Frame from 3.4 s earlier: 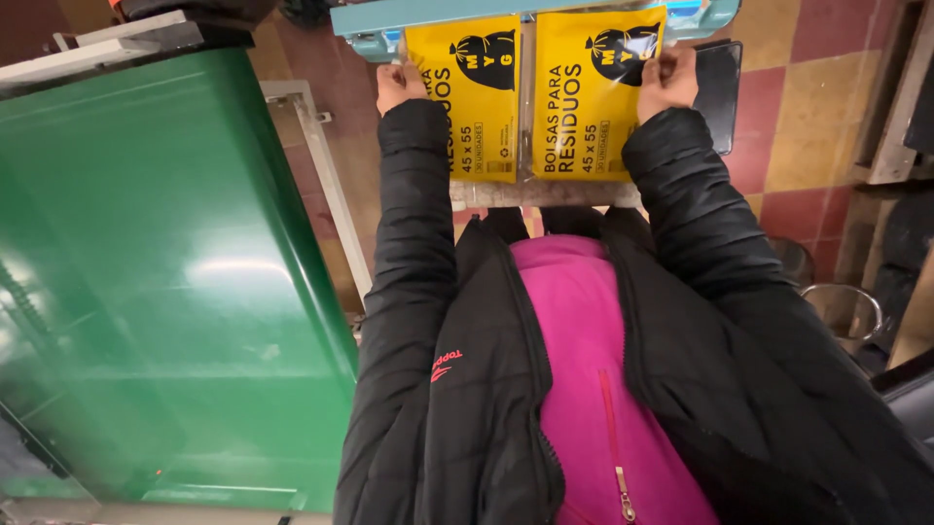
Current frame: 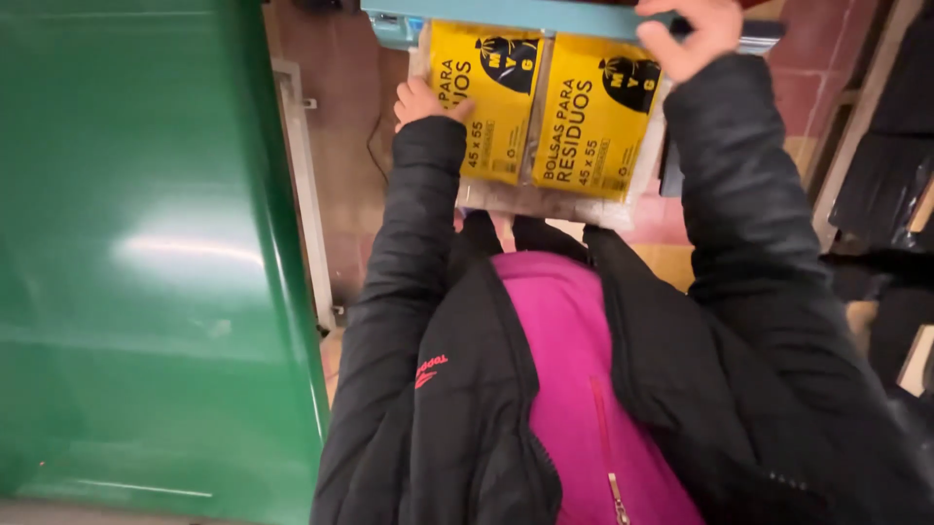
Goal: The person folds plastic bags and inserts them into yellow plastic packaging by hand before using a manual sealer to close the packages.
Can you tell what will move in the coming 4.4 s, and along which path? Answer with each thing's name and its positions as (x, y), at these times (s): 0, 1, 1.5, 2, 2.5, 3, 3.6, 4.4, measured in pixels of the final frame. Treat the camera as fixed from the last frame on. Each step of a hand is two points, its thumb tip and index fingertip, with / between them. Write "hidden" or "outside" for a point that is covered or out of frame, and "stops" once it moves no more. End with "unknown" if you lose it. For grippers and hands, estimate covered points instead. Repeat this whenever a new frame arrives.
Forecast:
filled yellow trash bag package: (485, 105) (508, 125) (463, 74) (402, 172) hidden hidden hidden hidden
filled yellow trash bag package: (594, 117) (619, 133) (529, 84) (425, 127) hidden hidden hidden hidden
light blue manual heat sealer: (562, 17) (264, 283) stops
left hand: (470, 100)/(422, 77) (462, 96)/(460, 92) (450, 50)/(449, 48) (395, 165)/(366, 127) (288, 259)/(272, 268) (239, 411)/(265, 407) (244, 498)/(258, 502) (212, 481)/(195, 506)
right hand: (652, 45)/(645, 32) (656, 137)/(662, 103) (569, 101)/(585, 71) (458, 158)/(441, 87) unknown

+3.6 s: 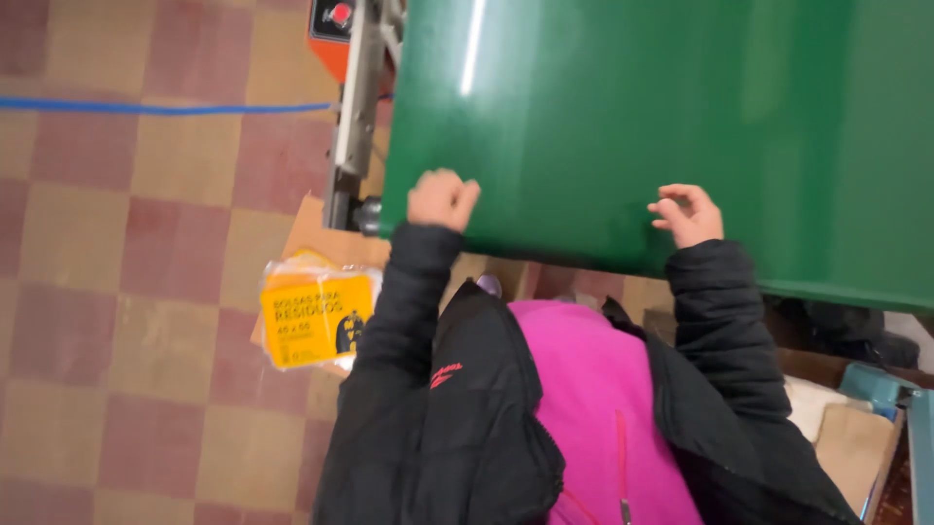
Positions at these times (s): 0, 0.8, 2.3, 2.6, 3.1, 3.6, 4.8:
black plastic trash bags: hidden (550, 89) (554, 111) (581, 134) (569, 100) (578, 105) (583, 168)
left hand: (475, 186)/(458, 197) (382, 55)/(342, 15) (479, 205)/(486, 176) (489, 226)/(494, 209) (486, 102)/(481, 105) (493, 97)/(478, 106) (534, 227)/(527, 216)
right hand: (661, 201)/(663, 189) (666, 202)/(663, 195) (624, 190)/(616, 184) (679, 224)/(661, 229) unknown

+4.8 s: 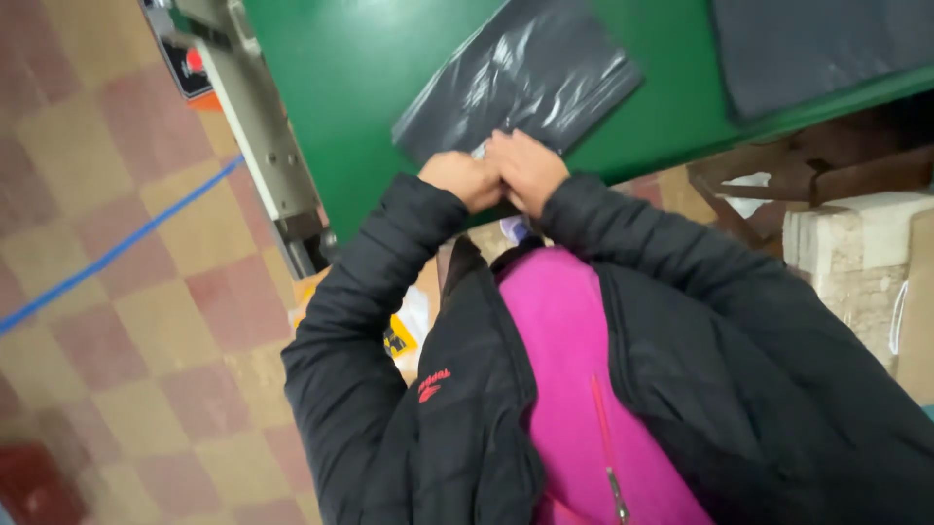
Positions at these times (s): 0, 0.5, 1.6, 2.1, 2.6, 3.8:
black plastic trash bags: (518, 90) (530, 94) (550, 63) stops
black plastic trash bags: (825, 47) (825, 47) outside outside outside (811, 29)
left hand: (496, 179)/(485, 169) (480, 80)/(457, 80) outside outside outside (753, 132)/(743, 125)
right hand: (503, 177)/(489, 142) (661, 94)/(649, 87) outside unknown

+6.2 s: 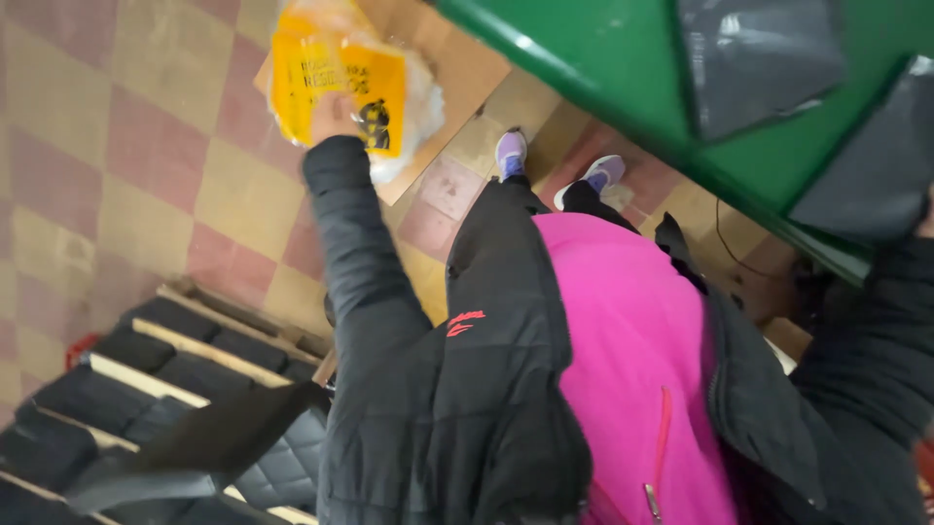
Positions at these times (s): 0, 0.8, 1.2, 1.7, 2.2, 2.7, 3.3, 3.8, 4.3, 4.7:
black plastic trash bags: (759, 58) (759, 58) (759, 58) (759, 58) (759, 58) (740, 23) (759, 55) (769, 73) (735, 135) (714, 175)
black plastic trash bags: (873, 160) (876, 248) (819, 203) (827, 180) (791, 219) hidden hidden hidden hidden hidden
yellow printed plastic packaging: (339, 93) (898, 40) outside (919, 62) (860, 129) outside (909, 114) stops
yellow printed plastic packaging: hidden (325, 84) (325, 84) (325, 84) (325, 84) (325, 84) (326, 88) (339, 84) outside outside
left hand: (348, 94)/(347, 93) (885, 116)/(891, 107) (913, 155)/outside (834, 109)/(831, 90) (759, 173)/(759, 163) outside (412, 97)/(401, 95) (384, 110)/(381, 108) (611, 25)/(614, 12) (726, 40)/(731, 16)
right hand: (910, 172)/(914, 159) (913, 272)/(924, 247) (850, 223)/(874, 206) (923, 155)/(908, 160) (849, 238)/(841, 247) outside (786, 69)/(817, 43) (790, 104)/(806, 93) (774, 150)/(791, 123) (768, 192)/(788, 163)

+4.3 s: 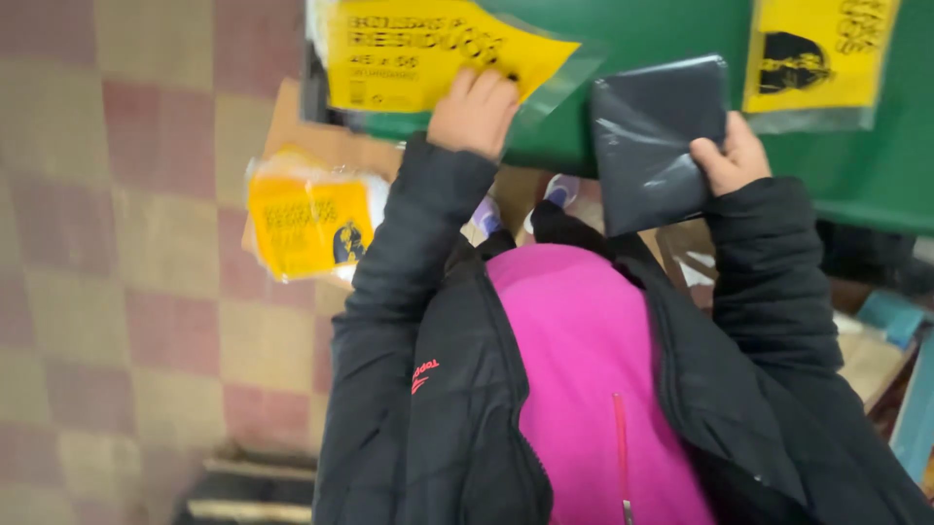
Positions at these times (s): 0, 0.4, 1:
black plastic trash bags: (660, 143) (660, 179) (605, 154)
yellow printed plastic packaging: (438, 55) (592, 11) outside
left hand: (514, 109)/(511, 100) (615, 78)/(610, 61) (645, 65)/(649, 54)
right hand: (695, 144)/(698, 118) (708, 178)/(713, 148) (634, 146)/(651, 121)

